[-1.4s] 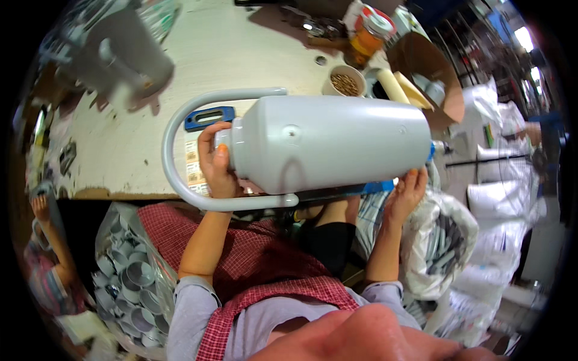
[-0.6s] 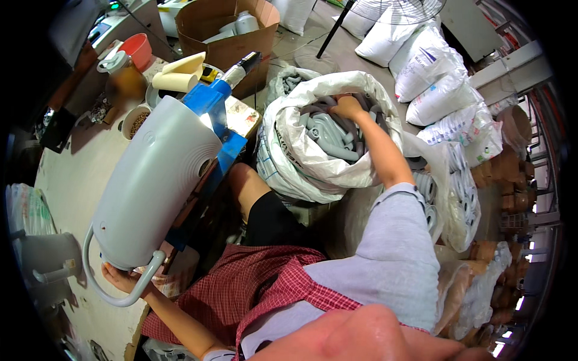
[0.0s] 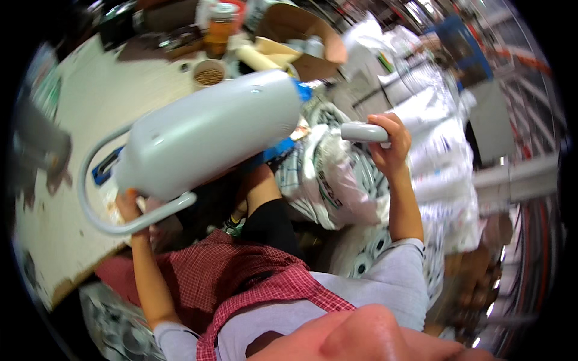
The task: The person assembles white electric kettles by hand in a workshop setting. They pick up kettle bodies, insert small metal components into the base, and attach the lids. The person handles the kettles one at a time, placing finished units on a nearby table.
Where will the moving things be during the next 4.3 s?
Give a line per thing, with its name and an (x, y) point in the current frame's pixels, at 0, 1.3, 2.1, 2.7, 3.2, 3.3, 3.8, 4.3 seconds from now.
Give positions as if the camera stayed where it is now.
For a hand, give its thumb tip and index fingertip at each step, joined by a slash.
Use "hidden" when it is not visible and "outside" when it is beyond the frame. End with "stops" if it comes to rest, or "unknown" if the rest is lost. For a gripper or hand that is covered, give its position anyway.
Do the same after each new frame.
grey kettle body: (210, 134) (169, 146) (195, 140) (124, 243) (138, 237) (138, 238) (134, 244) (133, 240)
grey side handle: (364, 133) (174, 119) (179, 98) (70, 225) (93, 215) (94, 214) (85, 235) (75, 235)
left hand: (130, 189)/(132, 184) (176, 182)/(151, 159) (129, 173)/(140, 160) (86, 324)/(84, 297) (100, 319)/(101, 299) (104, 322)/(105, 301) (105, 332)/(103, 309) (107, 329)/(102, 306)
right hand: (365, 135)/(371, 117) (185, 125)/(167, 108) (170, 133)/(170, 98) (244, 132)/(244, 124) (248, 129)/(246, 120) (251, 132)/(250, 126) (167, 135)/(168, 128) (170, 135)/(168, 130)

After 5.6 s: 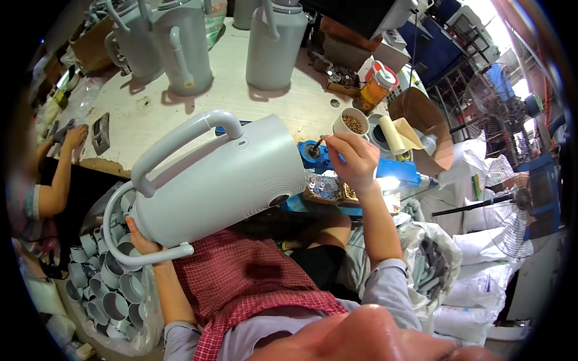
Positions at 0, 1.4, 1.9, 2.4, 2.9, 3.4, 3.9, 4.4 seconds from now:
grey kettle body: (219, 183) (272, 164) (271, 161) (269, 163) (270, 163) (268, 166) (261, 168) (231, 130)
grey side handle: (181, 137) (259, 125) (271, 120) (267, 120) (268, 120) (269, 120) (263, 122) (213, 71)
left hand: (125, 219)/(141, 206) (169, 160)/(189, 160) (175, 156)/(193, 164) (177, 156)/(195, 167) (176, 154)/(196, 162) (169, 157)/(187, 158) (161, 164)/(178, 162) (172, 150)/(185, 154)
right hand: (332, 143)/(330, 138) (344, 170)/(349, 166) (314, 132)/(308, 107) (316, 133)/(306, 111) (313, 137)/(304, 113) (313, 138)/(311, 114) (311, 138)/(308, 114) (349, 268)/(358, 259)

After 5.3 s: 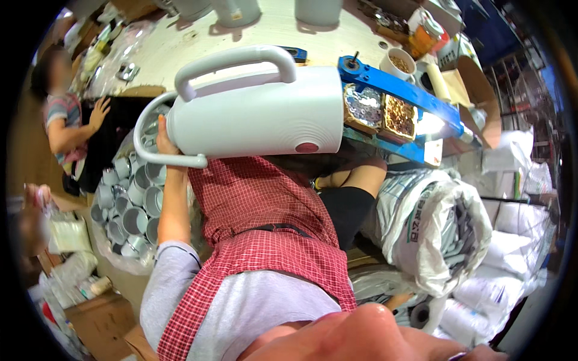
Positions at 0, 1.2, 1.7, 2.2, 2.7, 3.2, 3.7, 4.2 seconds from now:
grey kettle body: (257, 113) (239, 150) (233, 152) (206, 191) (190, 165) (210, 172) (214, 170) (219, 168)
grey side handle: (235, 57) (213, 106) (197, 118) (236, 223) (196, 196) (215, 185) (223, 181) (228, 177)
grey round kettle base: hidden (333, 126) (321, 135) (295, 174) (262, 189) (271, 221) stops
left hand: (159, 119)/(177, 114) (149, 172)/(165, 165) (142, 171)/(155, 163) (109, 190)/(124, 184) (131, 135)/(137, 147) (150, 127)/(158, 133) (161, 118)/(166, 125) (163, 106)/(176, 109)
right hand: (408, 301)/(411, 305) (314, 175)/(329, 128) (322, 117)/(320, 93) (279, 146)/(279, 157) (268, 68)/(271, 64) (268, 67)/(271, 63) stops

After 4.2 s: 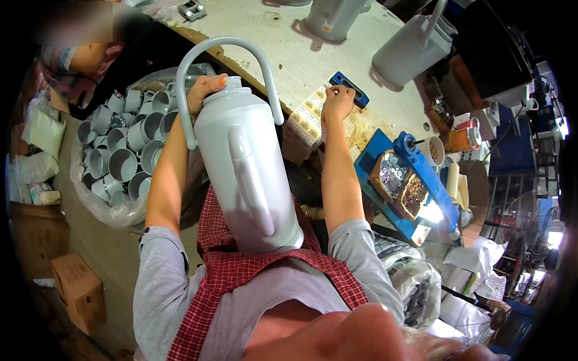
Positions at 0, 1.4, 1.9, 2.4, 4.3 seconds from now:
grey kettle body: (246, 170) (245, 166) outside outside outside
grey side handle: (251, 182) (261, 163) outside outside outside
grey round kettle base: (275, 245) (280, 245) (240, 42) (224, 24) (218, 23)
small label sticker: (329, 91) (281, 222) (258, 28) (242, 16) (241, 14)
left hand: (224, 77)/(232, 87) (214, 79)/(225, 87) outside outside unknown
right hand: (328, 92)/(332, 91) (279, 247)/(288, 211) (302, 42)/(297, 41) outside (292, 17)/(302, 12)

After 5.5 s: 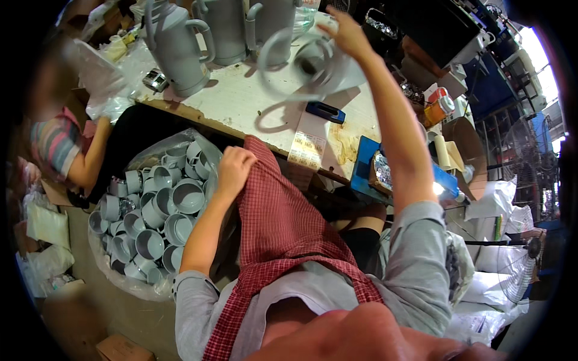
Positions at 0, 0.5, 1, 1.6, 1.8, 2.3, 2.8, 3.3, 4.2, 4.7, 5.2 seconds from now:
grey kettle body: (327, 68) (269, 93) (233, 125) (268, 224) (271, 224) (285, 225) (280, 225) (279, 225) (277, 220) (287, 228) (284, 224)
left hand: (256, 161)/(251, 159) (228, 117)/(221, 118) (165, 184)/(162, 172) (209, 198)/(217, 183) (212, 196)/(220, 182) (218, 188)/(223, 174) (202, 191)/(212, 178) (201, 193)/(212, 179) (202, 192)/(212, 179) (202, 199)/(205, 188) (206, 192)/(219, 190)
right hand: (321, 27)/(327, 14) (292, 103)/(299, 78) (336, 128)/(325, 131) (407, 184)/(410, 184) (401, 179)/(404, 176) (415, 185)/(417, 180) (418, 188)/(417, 183) (403, 139)/(406, 140) (398, 141)/(404, 140) (403, 178)/(406, 171) (389, 178)/(388, 173)

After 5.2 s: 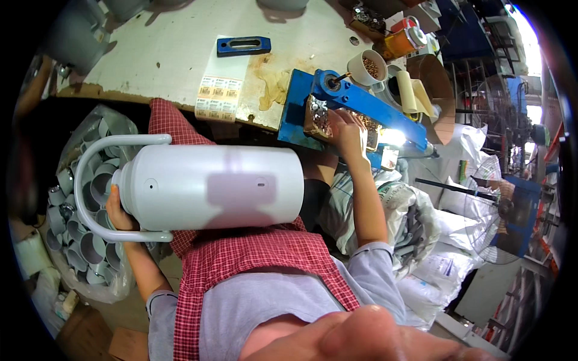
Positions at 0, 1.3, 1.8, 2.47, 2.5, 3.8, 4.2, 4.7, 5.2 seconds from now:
grey kettle body: (212, 187) (261, 91) (351, 101) (344, 103) (322, 100) (347, 108) (338, 88) stops
grey side handle: hidden hidden hidden hidden hidden (446, 156) (376, 82) stops
left hand: (111, 185)/(126, 175) (124, 101)/(143, 89) (283, 88)/(277, 84) (230, 76)/(231, 80) (231, 73)/(233, 76) (270, 86)/(268, 81) (304, 96)/(293, 87) (302, 98)/(291, 86) (304, 102)/(291, 87)
right hand: (332, 119)/(330, 113) (350, 133)/(355, 123) (408, 156)/(410, 147) (392, 160)/(401, 153) (394, 169)/(404, 162) (433, 161)/(454, 143) (378, 94)/(378, 67) stops

